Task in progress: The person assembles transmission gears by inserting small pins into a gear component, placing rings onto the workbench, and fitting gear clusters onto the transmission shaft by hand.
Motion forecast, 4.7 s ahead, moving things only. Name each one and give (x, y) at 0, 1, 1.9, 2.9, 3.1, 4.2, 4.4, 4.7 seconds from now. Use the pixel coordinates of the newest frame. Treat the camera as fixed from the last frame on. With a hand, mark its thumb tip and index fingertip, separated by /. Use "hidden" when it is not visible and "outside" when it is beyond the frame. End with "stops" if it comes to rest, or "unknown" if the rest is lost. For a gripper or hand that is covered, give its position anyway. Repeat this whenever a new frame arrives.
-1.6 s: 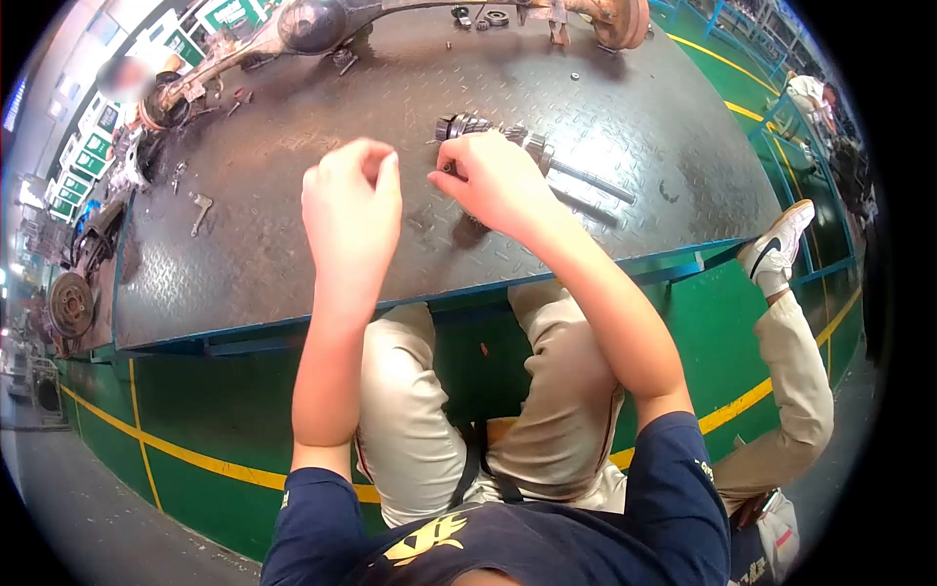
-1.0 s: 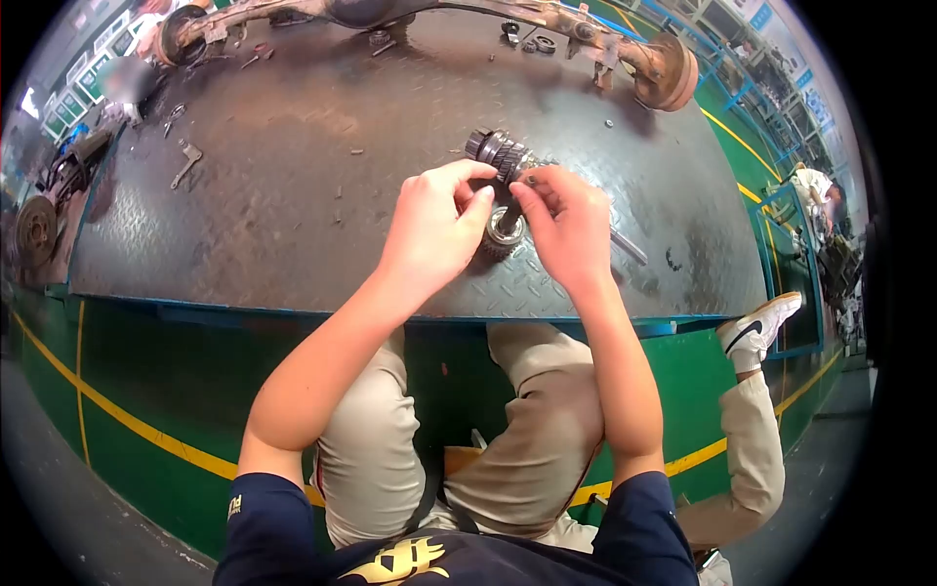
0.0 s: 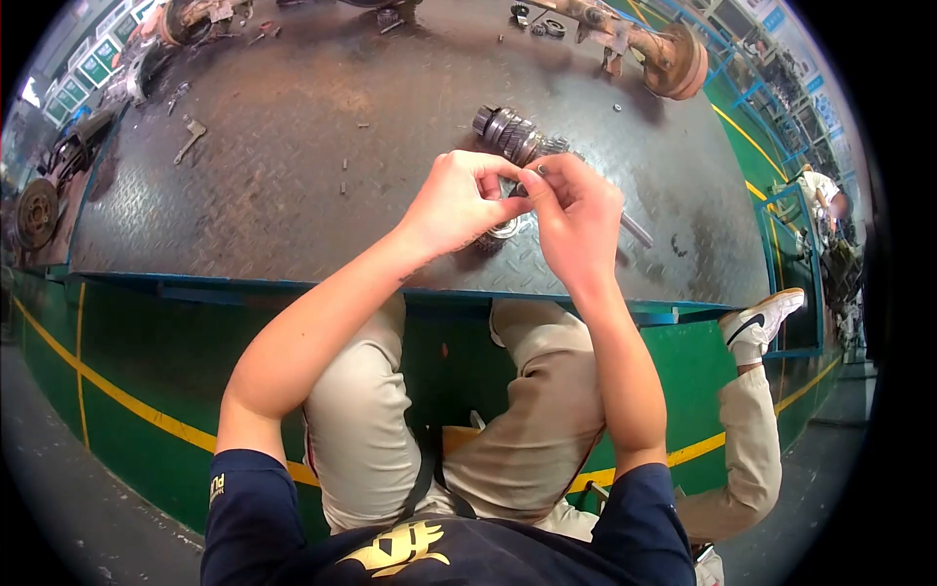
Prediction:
long transmission shaft with gear cluster: (521, 139) (521, 139) (521, 139) (521, 139) (521, 139) (535, 154) stops
left hand: (525, 207)/(524, 187) (525, 212)/(519, 186) (506, 200)/(520, 191) (528, 204)/(530, 190) (543, 198)/(533, 187) (494, 221)/(471, 208) (499, 219)/(461, 212) (509, 214)/(470, 209)
right hand: (527, 176)/(534, 174) (560, 150)/(562, 151) (513, 180)/(521, 166) (536, 173)/(540, 167) (548, 155)/(556, 154) (583, 205)/(593, 185) (581, 198)/(594, 186) (567, 205)/(585, 196)

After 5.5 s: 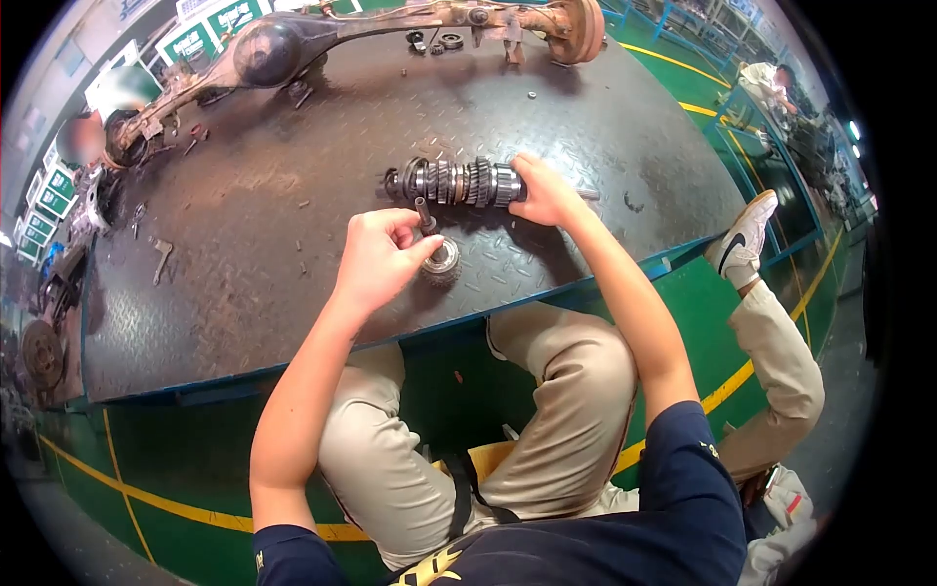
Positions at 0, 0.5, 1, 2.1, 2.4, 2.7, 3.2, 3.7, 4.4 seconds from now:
small black sliding gear: (517, 185) (515, 189) (513, 184) (544, 180) (538, 179) (538, 179) (557, 182) stops
left hand: (436, 240)/(404, 250) (438, 241)/(422, 238) (437, 244)/(422, 234) (437, 244)/(422, 234) (440, 240)/(407, 249) (437, 242)/(410, 248) (441, 252)/(416, 248) (444, 256)/(412, 252) (441, 258)/(422, 242)
right hand: (515, 203)/(516, 174) (516, 208)/(512, 177) (517, 204)/(510, 173) (551, 197)/(540, 165) (541, 200)/(532, 164) (541, 195)/(532, 166) (556, 198)/(551, 162) (535, 210)/(533, 155) (573, 199)/(554, 177)

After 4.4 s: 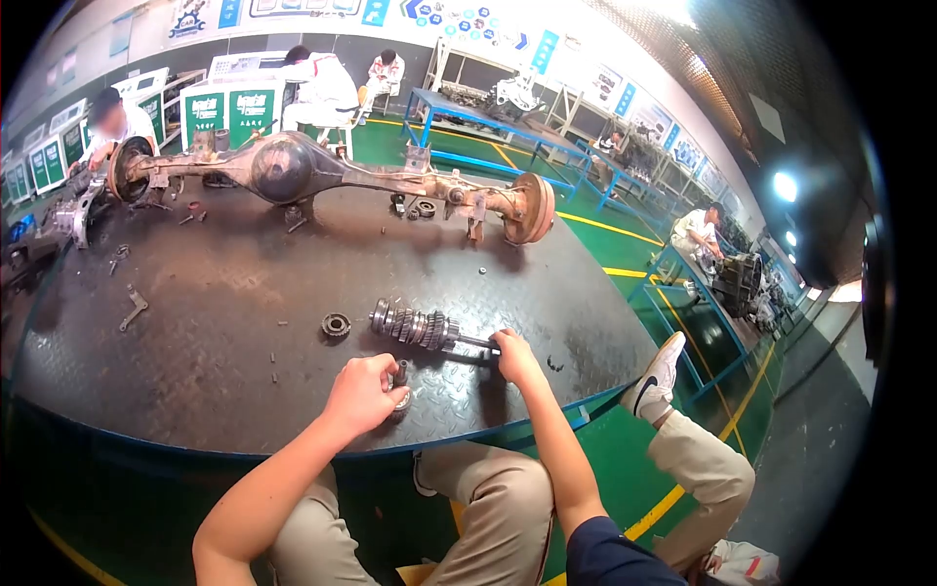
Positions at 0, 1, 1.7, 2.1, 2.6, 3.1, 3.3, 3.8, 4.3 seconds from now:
silver synchronizer ring: (381, 316) (381, 317) (356, 336) stops
small black sliding gear: (495, 346) (492, 343) (498, 345) (475, 339) (464, 337) (488, 342) (491, 342) (486, 341) (479, 341)
right hand: (505, 359)/(492, 341) (501, 354)/(490, 340) (508, 356)/(492, 338) (484, 355)/(466, 319) (463, 355)/(460, 314) (488, 359)/(490, 330) (489, 359)/(492, 328) (471, 359)/(471, 323) (477, 359)/(479, 331)

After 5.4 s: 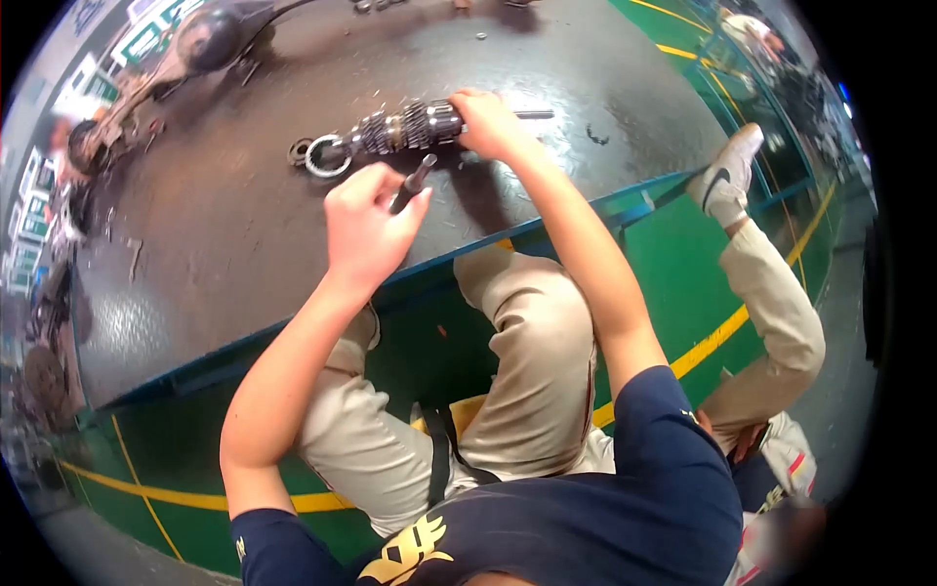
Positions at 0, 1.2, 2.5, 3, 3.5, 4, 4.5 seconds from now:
short input shaft with bearing: (407, 190) (328, 157) (254, 213) (246, 211) stops
silver synchronizer ring: (328, 155) (328, 155) (328, 155) (331, 155) (319, 142) (308, 135) (308, 135)
left hand: (423, 191)/(399, 191) (331, 162)/(312, 169) (258, 216)/(244, 207) (340, 180)/(308, 131) (334, 160)/(289, 133) (330, 159)/(317, 141) (341, 154)/(339, 145)

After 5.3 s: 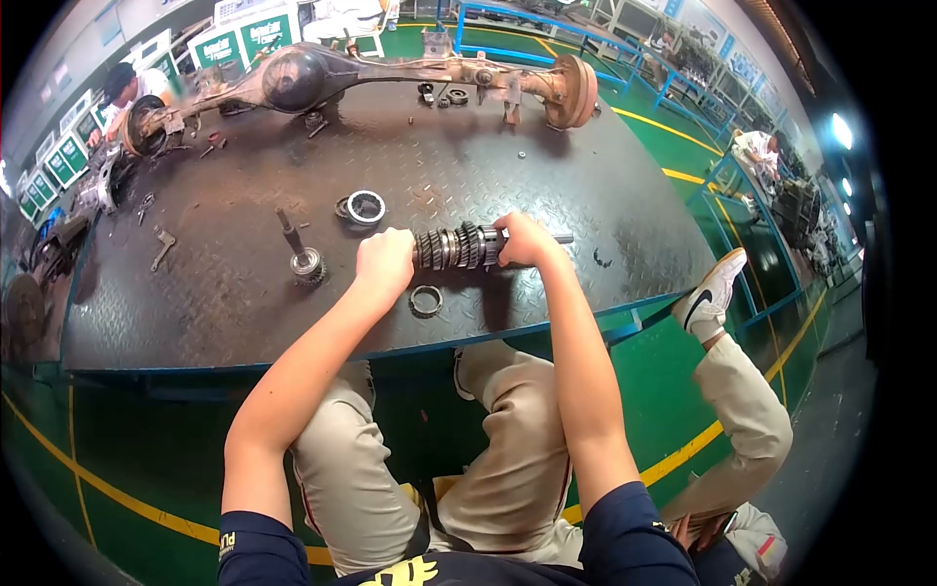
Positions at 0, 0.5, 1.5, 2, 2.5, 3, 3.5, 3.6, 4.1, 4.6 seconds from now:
small black sliding gear: (501, 243) (507, 248) (510, 241) (530, 243) (511, 242) (527, 245) (509, 244) stops
left hand: (402, 256)/(398, 253) (403, 249)/(396, 242) (396, 254)/(401, 238) (395, 255)/(398, 243) (397, 255)/(399, 244) (397, 251)/(400, 241) (398, 247)/(400, 242) (399, 247)/(400, 241) (403, 244)/(399, 239) (414, 263)/(412, 222)
right hand: (504, 266)/(495, 231) (507, 268)/(499, 237) (498, 262)/(494, 225) (532, 263)/(526, 226) (503, 259)/(501, 225) (539, 255)/(538, 222) (503, 260)/(498, 225) (501, 259)/(497, 225) (509, 261)/(504, 228) (512, 259)/(500, 223)

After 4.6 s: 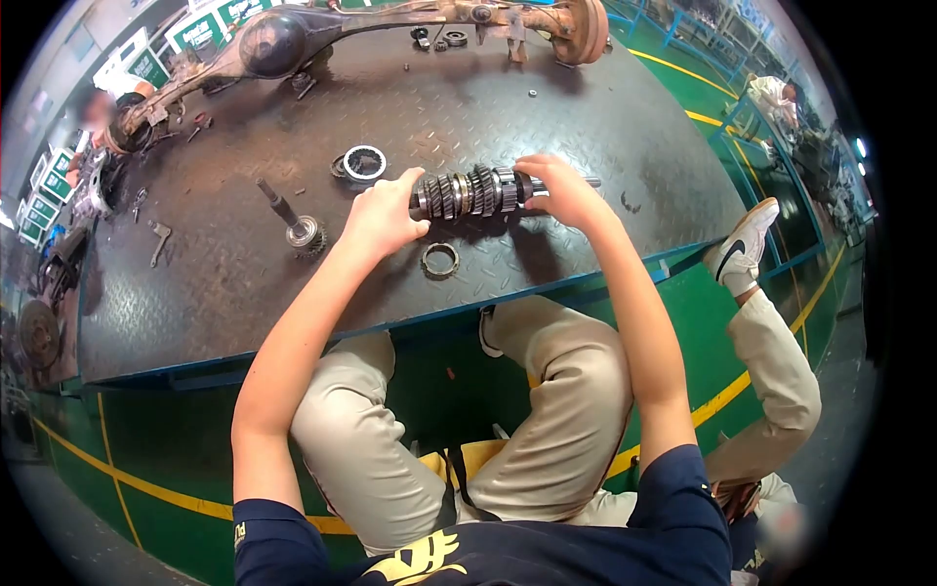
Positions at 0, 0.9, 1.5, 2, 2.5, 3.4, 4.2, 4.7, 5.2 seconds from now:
right hand: (534, 208)/(517, 168) (530, 205)/(521, 170) (517, 212)/(505, 163) (512, 213)/(501, 169) (522, 208)/(511, 167) (509, 209)/(499, 163) (503, 207)/(495, 173) (488, 215)/(485, 157) (492, 215)/(484, 160)

